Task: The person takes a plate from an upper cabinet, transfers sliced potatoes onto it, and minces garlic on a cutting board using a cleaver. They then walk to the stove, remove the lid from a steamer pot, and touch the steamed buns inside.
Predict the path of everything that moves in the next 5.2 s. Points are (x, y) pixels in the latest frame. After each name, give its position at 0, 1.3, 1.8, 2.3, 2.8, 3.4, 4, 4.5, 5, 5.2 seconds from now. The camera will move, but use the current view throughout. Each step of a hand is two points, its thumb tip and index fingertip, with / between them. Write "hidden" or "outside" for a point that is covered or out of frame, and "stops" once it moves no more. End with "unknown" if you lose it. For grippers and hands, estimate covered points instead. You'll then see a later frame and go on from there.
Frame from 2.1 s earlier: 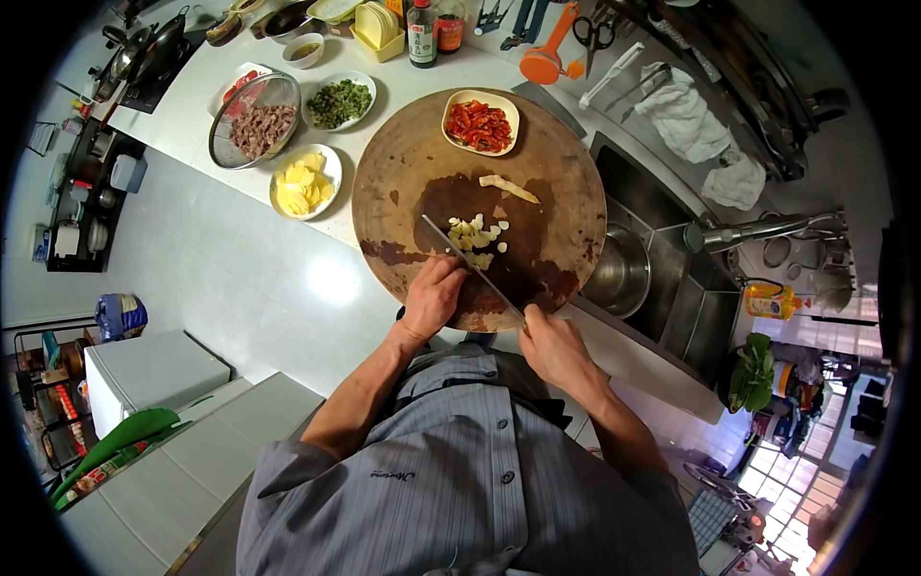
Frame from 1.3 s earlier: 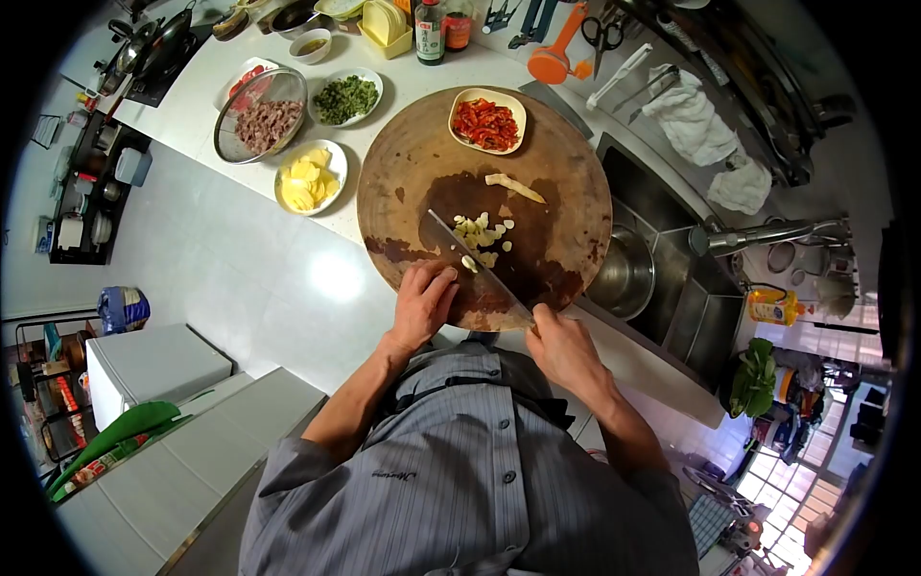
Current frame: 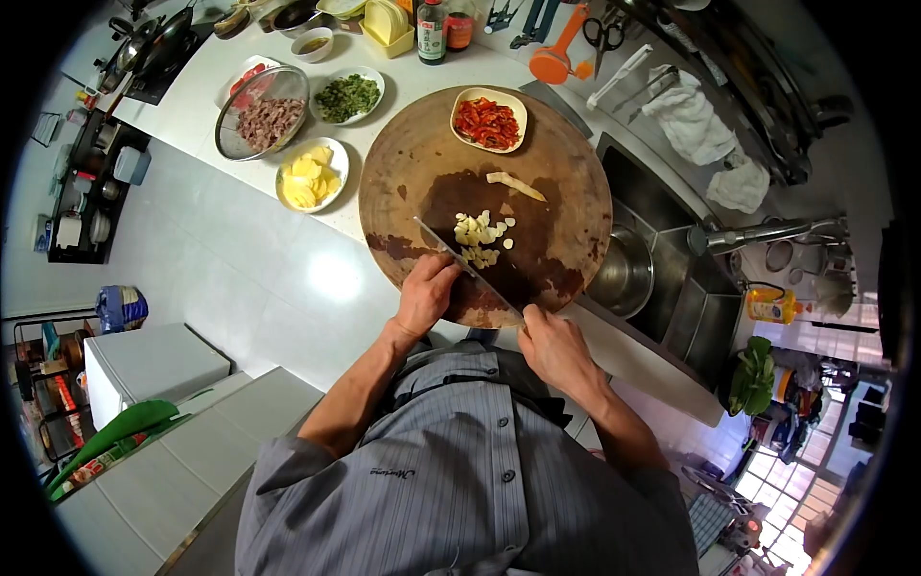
steel cleaver with wooden handle: (475, 275) (475, 272) (471, 270) (471, 274) (544, 233) (538, 264) (526, 242) (504, 255) (481, 272) (486, 274)
peeled piece of ginger: (517, 184) (517, 184) (517, 184) (517, 184) (517, 184) (461, 141) (425, 228) (441, 251) stops
pile of garlic slices: (482, 236) (482, 236) (482, 236) (482, 236) (482, 236) (482, 236) (511, 216) (499, 221) stops
left hand: (449, 277)/(461, 266) (444, 280)/(455, 270) (445, 280)/(453, 272) (443, 282)/(453, 272) (470, 213)/(481, 200) (458, 174)/(463, 162) (447, 259)/(449, 237) (453, 270)/(467, 257) stops
right hand: (522, 332)/(533, 325) (523, 329)/(536, 325) (519, 326)/(531, 323) (520, 330)/(534, 326) (570, 301)/(585, 300) (573, 329)/(585, 326) (566, 295)/(578, 291) (545, 314)/(557, 307) (529, 330)/(539, 326) (535, 333)/(546, 329)

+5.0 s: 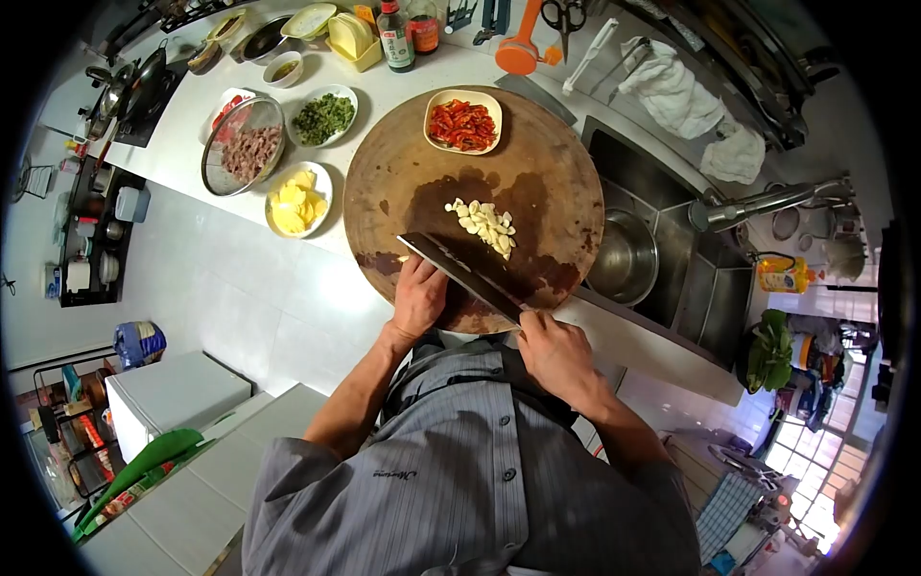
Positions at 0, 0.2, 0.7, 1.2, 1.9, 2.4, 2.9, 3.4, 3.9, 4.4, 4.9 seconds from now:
peeled piece of ginger: (427, 268) (431, 265) (434, 265) (442, 266) (444, 264) (455, 265) (455, 263) (451, 269) (458, 264) stops
left hand: (441, 279)/(455, 264) (442, 274)/(453, 262) (439, 276)/(450, 264) (437, 275)/(449, 265) (436, 278)/(446, 266) (426, 281)/(439, 264) stops
right hand: (521, 334)/(530, 329) (526, 338)/(537, 333) (529, 344)/(532, 340) (522, 339)/(526, 334) (510, 333)/(524, 327) (514, 335)/(521, 331) (503, 332)/(515, 325) (509, 334)/(522, 327) (509, 338)/(518, 335) (495, 330)/(507, 328) (494, 333)/(508, 327)

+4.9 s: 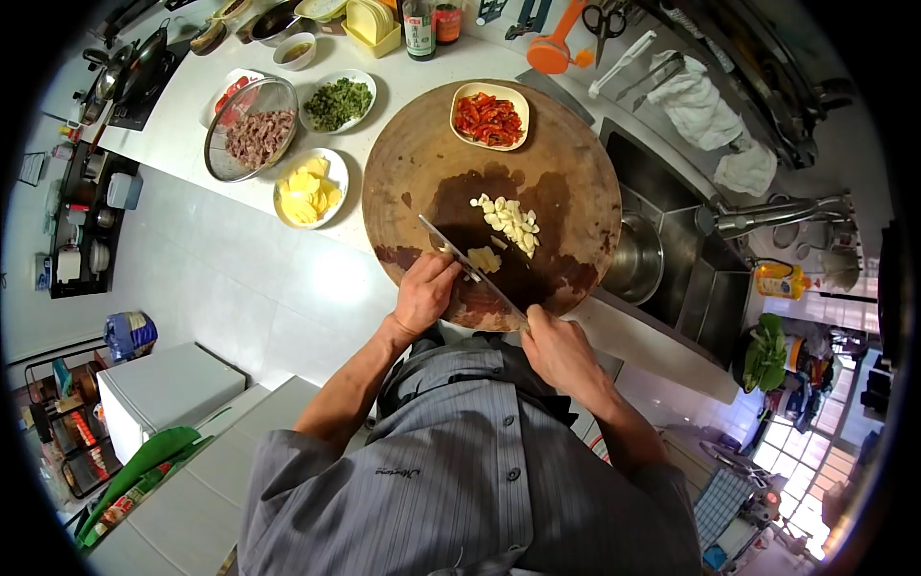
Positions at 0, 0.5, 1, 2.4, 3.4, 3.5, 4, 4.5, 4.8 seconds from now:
steel cleaver with wooden handle: (479, 274) (479, 276) (509, 264) (521, 261) (564, 254) (561, 257) (524, 281) (516, 288) (509, 278)
left hand: (451, 275)/(460, 263) (449, 277)/(458, 265) (469, 280)/(475, 269) (441, 239)/(481, 231) (487, 276)/(498, 265) (480, 278)/(493, 266) stops
right hand: (524, 333)/(537, 327) (523, 332)/(536, 326) (550, 331)/(564, 326) (564, 318)/(565, 313) (594, 317)/(598, 318) (592, 319)/(600, 320) (571, 339)/(580, 327) (568, 344)/(577, 332) (562, 333)/(572, 326)

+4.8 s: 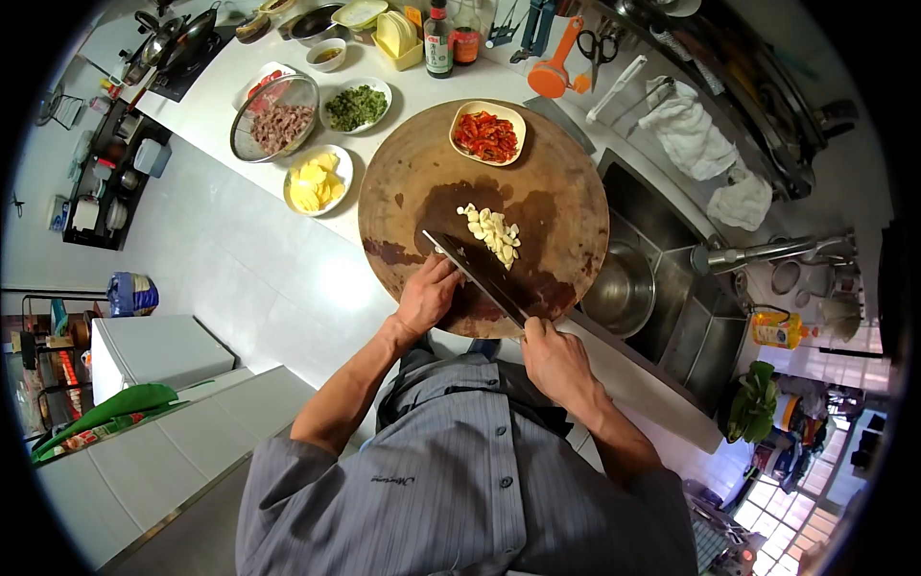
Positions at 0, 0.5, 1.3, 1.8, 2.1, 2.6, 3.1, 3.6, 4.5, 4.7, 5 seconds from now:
steel cleaver with wooden handle: (479, 281) (473, 281) (466, 275) (463, 271) (462, 270) (460, 265) (459, 263) (452, 265) (454, 277) (451, 275) (471, 252)
peeled piece of ginger: (449, 258) (458, 259) (456, 257) (458, 259) (458, 259) (462, 261) (463, 259) (463, 262) (462, 261) (459, 260) (471, 269)
left hand: (450, 282)/(467, 265) (451, 283)/(464, 267) (448, 285)/(460, 270) (448, 286)/(460, 273) (448, 287)/(460, 275) (448, 288)/(457, 273) (446, 291)/(457, 271) (446, 292)/(455, 278) (444, 295)/(450, 283) (448, 306)/(455, 290) (449, 301)/(457, 284)
right hand: (525, 342)/(536, 336) (530, 340)/(533, 335) (517, 335)/(526, 332) (511, 326)/(522, 322) (507, 326)/(519, 322) (502, 321)/(514, 315) (504, 322)/(515, 314) (497, 318)/(509, 315) (497, 333)/(510, 329) (496, 335)/(508, 327) (510, 317)/(524, 313)

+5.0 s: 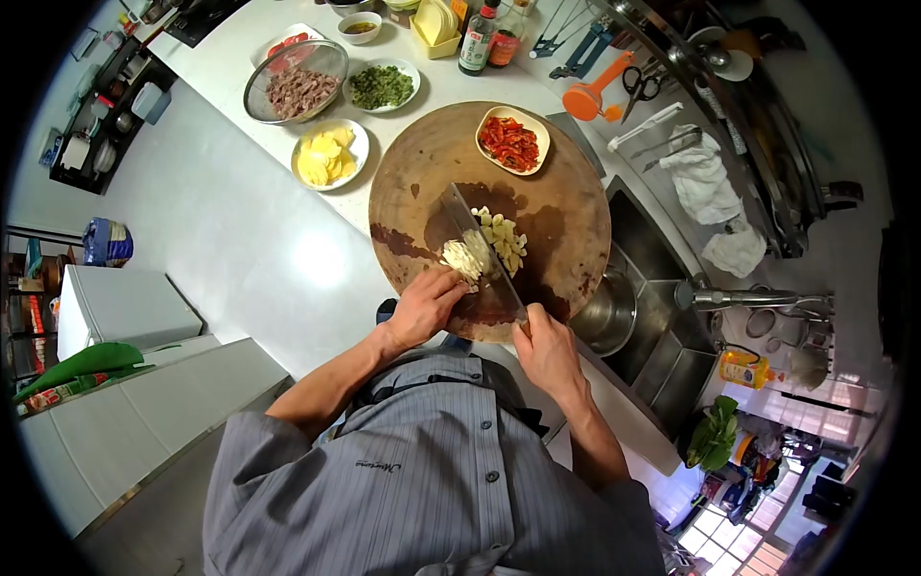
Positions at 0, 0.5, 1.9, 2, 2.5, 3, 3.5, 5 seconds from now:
steel cleaver with wooden handle: (488, 256) (497, 257) (540, 256) (541, 252) (524, 253) (518, 250) (512, 252) (513, 256)
left hand: (453, 301)/(465, 285) (436, 222)/(468, 222) (495, 240)/(500, 229) (494, 242)/(498, 232) (491, 245)/(496, 237) (490, 249)/(495, 242) (480, 252)/(489, 245) (473, 250)/(476, 243)
right hand: (517, 326)/(531, 323) (526, 317)/(524, 314) (551, 317)/(565, 317) (556, 315)/(570, 316) (540, 319)/(554, 318) (535, 318)/(548, 319) stops

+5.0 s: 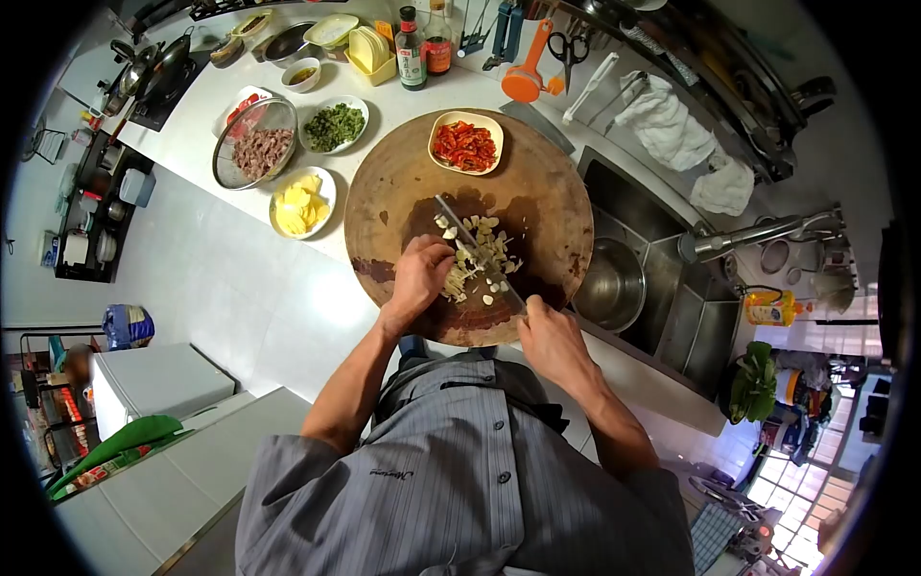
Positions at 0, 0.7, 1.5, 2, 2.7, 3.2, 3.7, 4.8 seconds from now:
steel cleaver with wooden handle: (484, 258) (513, 241) (502, 252) (484, 267) (498, 251) (518, 237) (505, 245) (498, 249)
left hand: (449, 261)/(450, 252) (469, 271)/(472, 261) (435, 245)/(434, 232) (437, 270)/(440, 261) (441, 272)/(440, 262) (438, 219)/(443, 206) (451, 245)/(454, 239) (446, 246)/(447, 235)
right hand: (519, 319)/(533, 317) (542, 307)/(555, 304) (537, 313)/(551, 310) (525, 320)/(537, 316) (540, 309)/(554, 304) (552, 297)/(565, 295) (540, 306)/(553, 306) (534, 306)/(547, 303)

